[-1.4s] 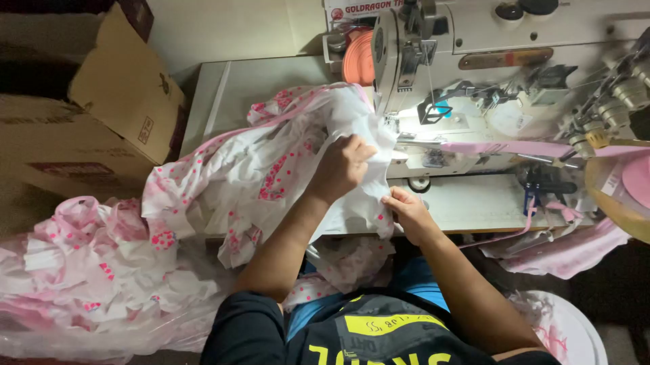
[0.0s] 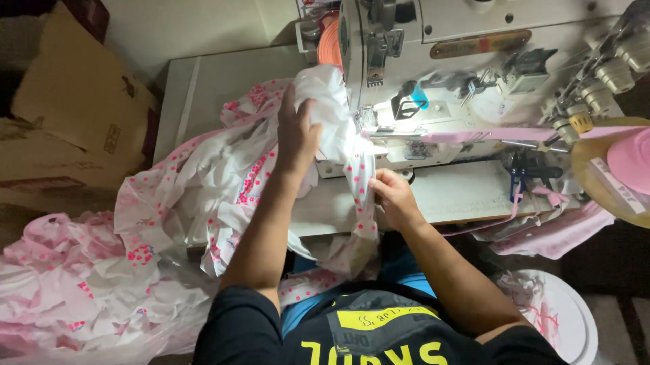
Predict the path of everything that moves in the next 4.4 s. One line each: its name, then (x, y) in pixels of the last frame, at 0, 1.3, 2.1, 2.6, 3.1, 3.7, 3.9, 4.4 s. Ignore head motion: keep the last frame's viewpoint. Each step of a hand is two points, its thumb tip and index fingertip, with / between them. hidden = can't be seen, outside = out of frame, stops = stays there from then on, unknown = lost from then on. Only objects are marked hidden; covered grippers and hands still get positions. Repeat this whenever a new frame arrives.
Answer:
white garment with pink flowers: (340, 152) (363, 186) (335, 164) (318, 135) (304, 122) (314, 197) (319, 211) (291, 193)
left hand: (315, 123)/(313, 102) (358, 224)/(364, 207) (327, 149)/(326, 143) (357, 160)/(352, 147) (338, 110)/(340, 94) (349, 211)/(349, 200) (342, 191)/(346, 164) (341, 223)/(347, 234)
right hand: (368, 183)/(365, 181) (444, 177)/(439, 174) (376, 188)/(373, 194) (370, 188)/(375, 169) (363, 164)/(359, 148) (362, 192)/(342, 191) (373, 237)/(367, 235) (294, 167)/(272, 157)

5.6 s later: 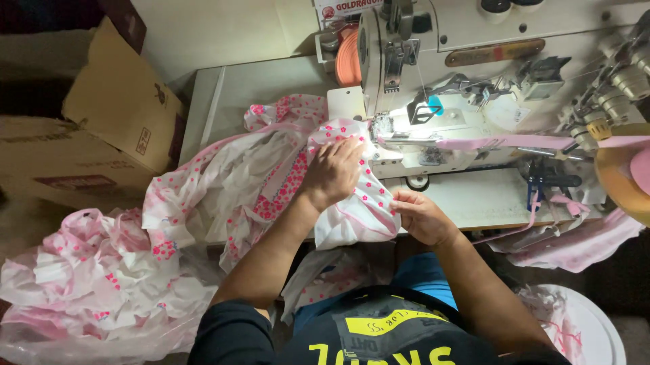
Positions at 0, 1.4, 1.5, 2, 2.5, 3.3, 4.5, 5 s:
white garment with pink flowers: (340, 177) (347, 166) (347, 168) (349, 169) (360, 164) (344, 156) (315, 89) (317, 96)
left hand: (359, 168)/(365, 147) (384, 197)/(367, 150) (380, 209)/(385, 179) (362, 208)/(377, 189) (361, 159)/(359, 136) (355, 233)/(362, 227) (272, 96)/(261, 74) (327, 215)/(330, 215)
right hand: (390, 202)/(388, 203) (382, 197)/(383, 194) (382, 193)/(384, 190) (388, 193)/(391, 197) (403, 213)/(399, 214) (399, 207)/(401, 188) (396, 200)/(389, 182) (356, 204)/(351, 200)

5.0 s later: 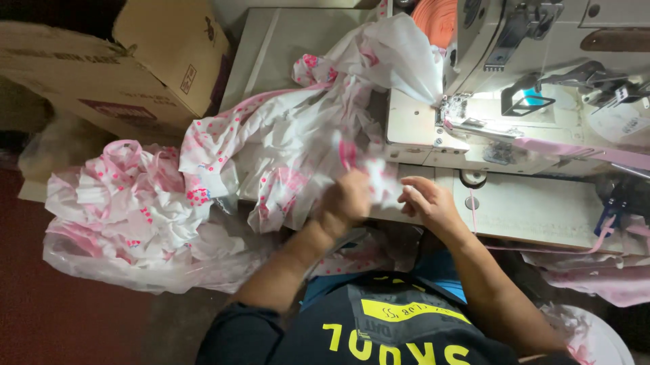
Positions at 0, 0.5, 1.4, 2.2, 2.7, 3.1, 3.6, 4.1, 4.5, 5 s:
white garment with pink flowers: (350, 172) (409, 181) (378, 164) (347, 156) (315, 152) (319, 158) (386, 165) (388, 174) (385, 177) (387, 170)
left hand: (369, 193)/(371, 194) (341, 196)/(342, 196) (323, 177)/(325, 166) (305, 128)/(307, 121) (254, 104)/(253, 97) (283, 58)/(279, 68) (420, 103)/(417, 104) (430, 143)/(433, 139) (426, 132)/(447, 125) (445, 143)/(450, 119)
right hand: (404, 188)/(398, 183) (491, 221)/(491, 223) (421, 186)/(420, 177) (407, 170)/(404, 170) (396, 169)/(391, 155) (394, 210)/(385, 189) (419, 190)/(415, 187) (430, 200)/(422, 199) (430, 201)/(425, 200) (441, 205)/(433, 207)

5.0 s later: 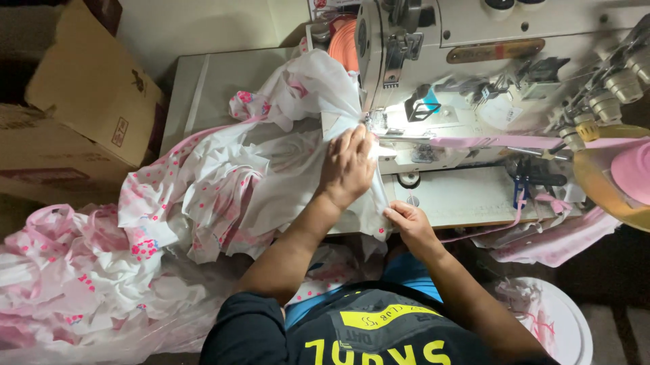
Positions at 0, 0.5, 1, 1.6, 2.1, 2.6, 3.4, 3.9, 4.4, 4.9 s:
white garment with pink flowers: (330, 188) (339, 159) (350, 160) (368, 188) (350, 179) (338, 144) (321, 107) (342, 194) (332, 191) (298, 180)
left hand: (373, 154)/(372, 133) (310, 164)/(312, 155) (349, 184)/(348, 166) (343, 220)/(357, 212) (327, 203)/(336, 184) (344, 115)/(345, 101) (329, 101)/(333, 84) (354, 189)/(362, 166) (358, 231)/(361, 223) (338, 172)/(333, 173)
right hand: (385, 210)/(379, 213) (386, 200)/(381, 202) (371, 172)/(371, 175) (467, 179)/(469, 167) (383, 190)/(379, 198) (374, 187)/(372, 192) (369, 169)/(366, 149) (358, 220)/(356, 218) (329, 195)/(303, 164) (331, 208)/(342, 208)

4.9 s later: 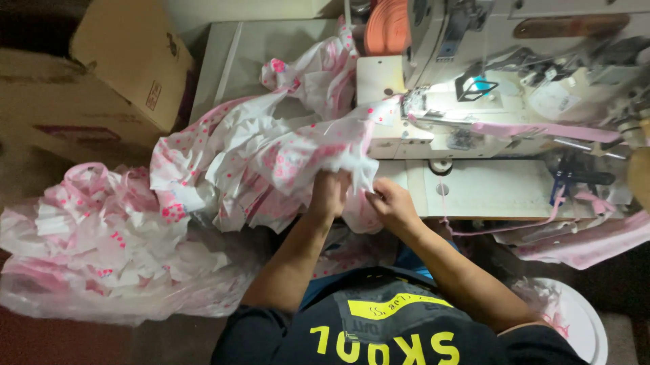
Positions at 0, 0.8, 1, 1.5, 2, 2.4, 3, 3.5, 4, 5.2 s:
white garment with pink flowers: (330, 162) (363, 156) (369, 158) (368, 143) (373, 149) (374, 140) (366, 134) (370, 134) (357, 89) (347, 79)
left hand: (373, 158)/(367, 158) (399, 134)/(391, 121) (393, 129)/(396, 117) (403, 186)/(399, 162) (400, 154)/(392, 128) (380, 101)/(380, 77) (360, 198)/(358, 195) (365, 183)/(370, 182) (346, 103)/(355, 92) (234, 113)/(237, 102)
right hand: (361, 194)/(373, 195) (431, 176)/(431, 178) (428, 178)/(423, 174) (422, 178)/(420, 179) (413, 192)/(409, 192) (405, 179)/(402, 183) (417, 163)/(418, 169) (413, 169)/(417, 157) (397, 143)/(396, 132) (305, 139)/(304, 126)

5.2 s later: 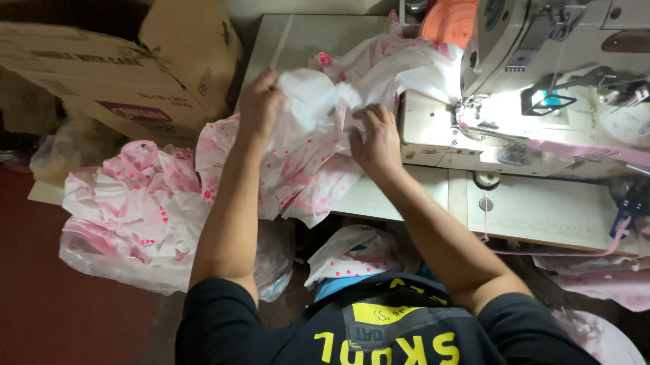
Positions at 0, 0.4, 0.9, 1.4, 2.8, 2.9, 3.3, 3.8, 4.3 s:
white garment with pink flowers: (310, 112) (299, 148) (338, 181) (345, 190) (399, 153) (408, 149) (421, 130) (426, 135) (431, 174)
left hand: (286, 98)/(289, 88) (264, 137)/(269, 117) (292, 155)/(303, 144) (346, 163)/(345, 167) (468, 141)/(465, 116) (455, 144)/(459, 125) (387, 139)/(389, 128) (425, 203)/(437, 194) (399, 207)/(416, 201)
right hand: (353, 131)/(354, 117) (365, 127)/(356, 116) (409, 236)/(404, 213) (403, 239)/(396, 208) (474, 202)/(471, 207) (468, 201)/(462, 204) (454, 197)/(451, 205) (445, 164)/(442, 170) (561, 193)/(551, 187)

